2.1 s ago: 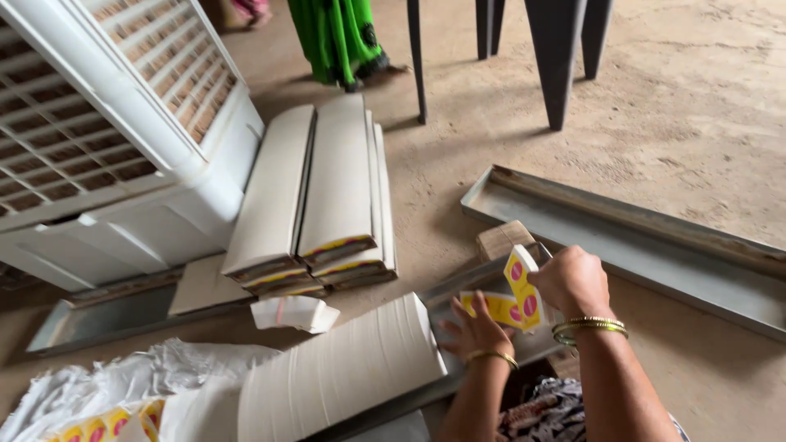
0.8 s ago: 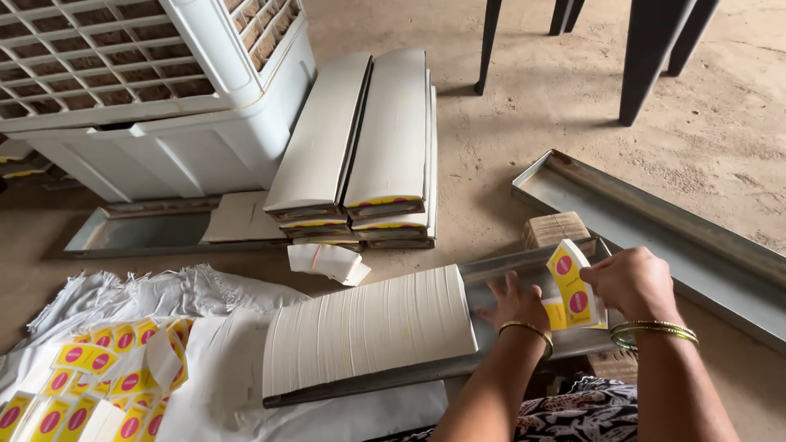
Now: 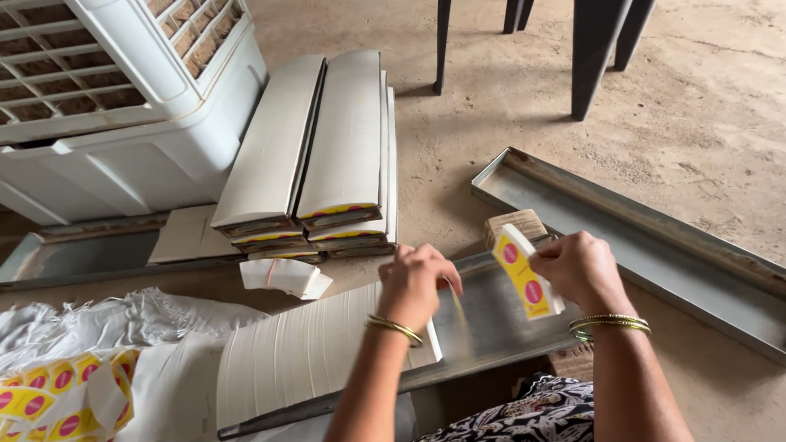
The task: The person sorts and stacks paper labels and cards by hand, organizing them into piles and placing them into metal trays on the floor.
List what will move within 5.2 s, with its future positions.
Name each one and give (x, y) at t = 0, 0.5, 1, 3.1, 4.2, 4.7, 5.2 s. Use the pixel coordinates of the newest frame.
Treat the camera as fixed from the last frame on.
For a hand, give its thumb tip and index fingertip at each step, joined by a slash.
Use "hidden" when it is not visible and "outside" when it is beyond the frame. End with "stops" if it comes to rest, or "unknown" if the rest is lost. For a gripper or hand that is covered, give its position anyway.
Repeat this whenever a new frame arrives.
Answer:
stack of yellow and pink paper labels: (524, 273) (507, 293) (503, 303) hidden hidden hidden hidden
single yellow and pink paper label: (461, 317) (493, 306) (483, 309) hidden hidden hidden hidden
left hand: (442, 281)/(453, 287) (467, 268)/(464, 256) (454, 278)/(465, 265) (149, 436)/(140, 407) outside outside outside
right hand: (532, 263)/(537, 254) (504, 286)/(500, 271) (495, 290)/(491, 276) unknown

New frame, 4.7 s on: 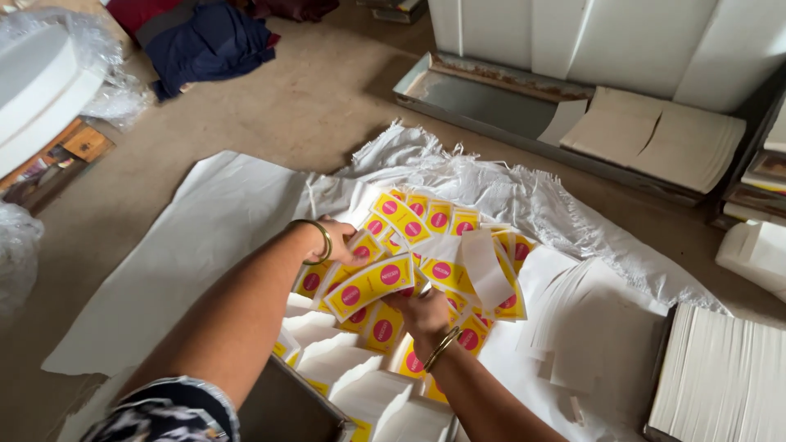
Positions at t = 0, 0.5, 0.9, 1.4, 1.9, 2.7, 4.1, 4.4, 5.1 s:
stack of yellow and pink paper labels: (366, 280) (357, 272) (340, 276) (337, 271) (333, 262) (479, 275) outside outside outside
left hand: (368, 265)/(357, 239) (356, 271)/(348, 240) (330, 283)/(339, 250) (329, 279)/(333, 258) (276, 257)/(266, 212) (263, 435)/(244, 330) outside unknown
right hand: (384, 295)/(389, 278) (378, 280)/(395, 274) (382, 284)/(395, 274) (395, 278)/(435, 240) (325, 281)/(337, 280) (448, 291)/(447, 261) outside outside unknown

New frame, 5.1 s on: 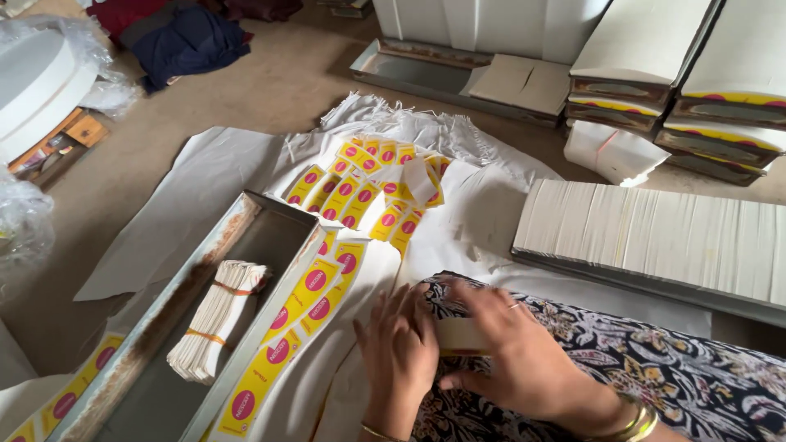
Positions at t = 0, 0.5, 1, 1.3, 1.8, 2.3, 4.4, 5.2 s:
stack of yellow and pink paper labels: (459, 335) (435, 334) (423, 333) (428, 338) (500, 274) outside hidden hidden
stack of yellow and pink paper labels: hidden hidden hidden hidden hidden hidden (349, 208) (346, 189)
left hand: (418, 301)/(414, 283) (413, 343)/(415, 315) (353, 363)/(374, 308) (413, 349)/(391, 305) (437, 277)/(446, 253) (774, 245)/(760, 197) (320, 168)/(333, 160) (326, 169)/(357, 157)
right hand: (475, 339)/(460, 278) (455, 353)/(448, 303) (459, 355)/(439, 304) (453, 353)/(449, 312) (573, 307)/(563, 264) outside (610, 251)/(611, 248) (354, 194)/(363, 166)

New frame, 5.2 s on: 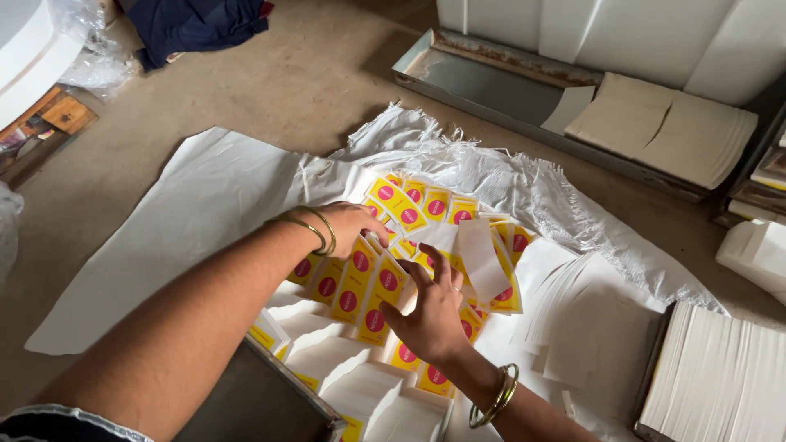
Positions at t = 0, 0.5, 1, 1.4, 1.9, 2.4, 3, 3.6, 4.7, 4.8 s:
stack of yellow and pink paper labels: (371, 285) (373, 273) (365, 283) (360, 285) (367, 281) (375, 277) (365, 269) (375, 258) (377, 258) (369, 258)
left hand: (344, 254)/(390, 236) (337, 278)/(340, 262) (335, 294)/(355, 262) (335, 293)/(358, 274) (337, 299)/(376, 245) (335, 267)/(377, 208) (230, 369)/(193, 286) (230, 368)/(204, 294) (238, 372)/(217, 297) (233, 370)/(210, 295)
right hand: (384, 312)/(399, 262) (370, 316)/(391, 261) (357, 320)/(375, 274) (376, 321)/(418, 241) (368, 317)/(399, 274) (359, 295)/(365, 260) (344, 305)/(355, 272) (359, 271)/(364, 252) (364, 262)/(373, 236) (360, 266)/(368, 243)

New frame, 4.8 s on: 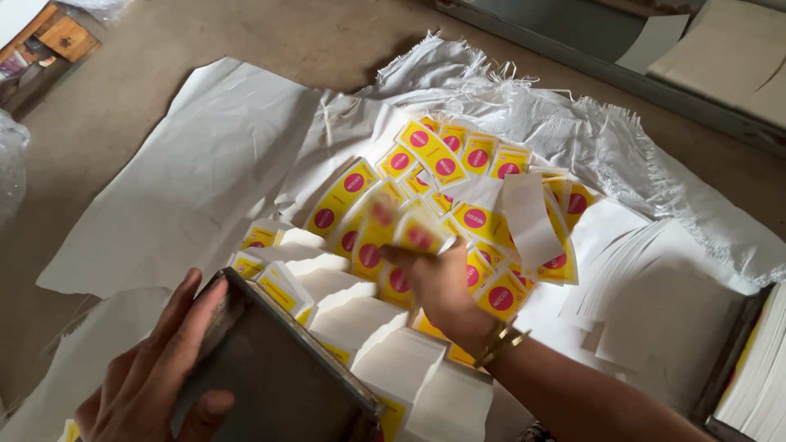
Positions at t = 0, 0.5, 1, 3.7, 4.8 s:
stack of yellow and pink paper labels: (400, 241) (448, 189) outside outside outside
left hand: (238, 389)/(213, 293) (232, 393)/(209, 292) outside/(407, 427) outside outside
right hand: (390, 251)/(400, 224) (447, 220)/(450, 191) outside outside outside

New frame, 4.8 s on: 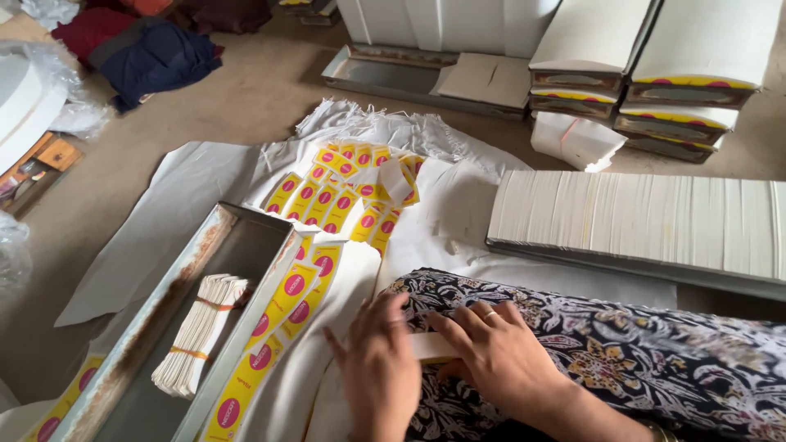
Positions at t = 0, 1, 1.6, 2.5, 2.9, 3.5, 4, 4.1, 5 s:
stack of yellow and pink paper labels: (435, 346) (414, 358) (426, 351) outside outside outside hidden hidden hidden
left hand: (391, 317)/(397, 296) (336, 377)/(364, 311) (399, 366)/(402, 335) (780, 227)/outside outside outside outside outside (301, 172)/(302, 170)
right hand: (441, 373)/(434, 314) (451, 368)/(425, 321) (440, 385)/(437, 330) outside outside outside (776, 235)/(761, 222) (766, 212)/(740, 199) unknown

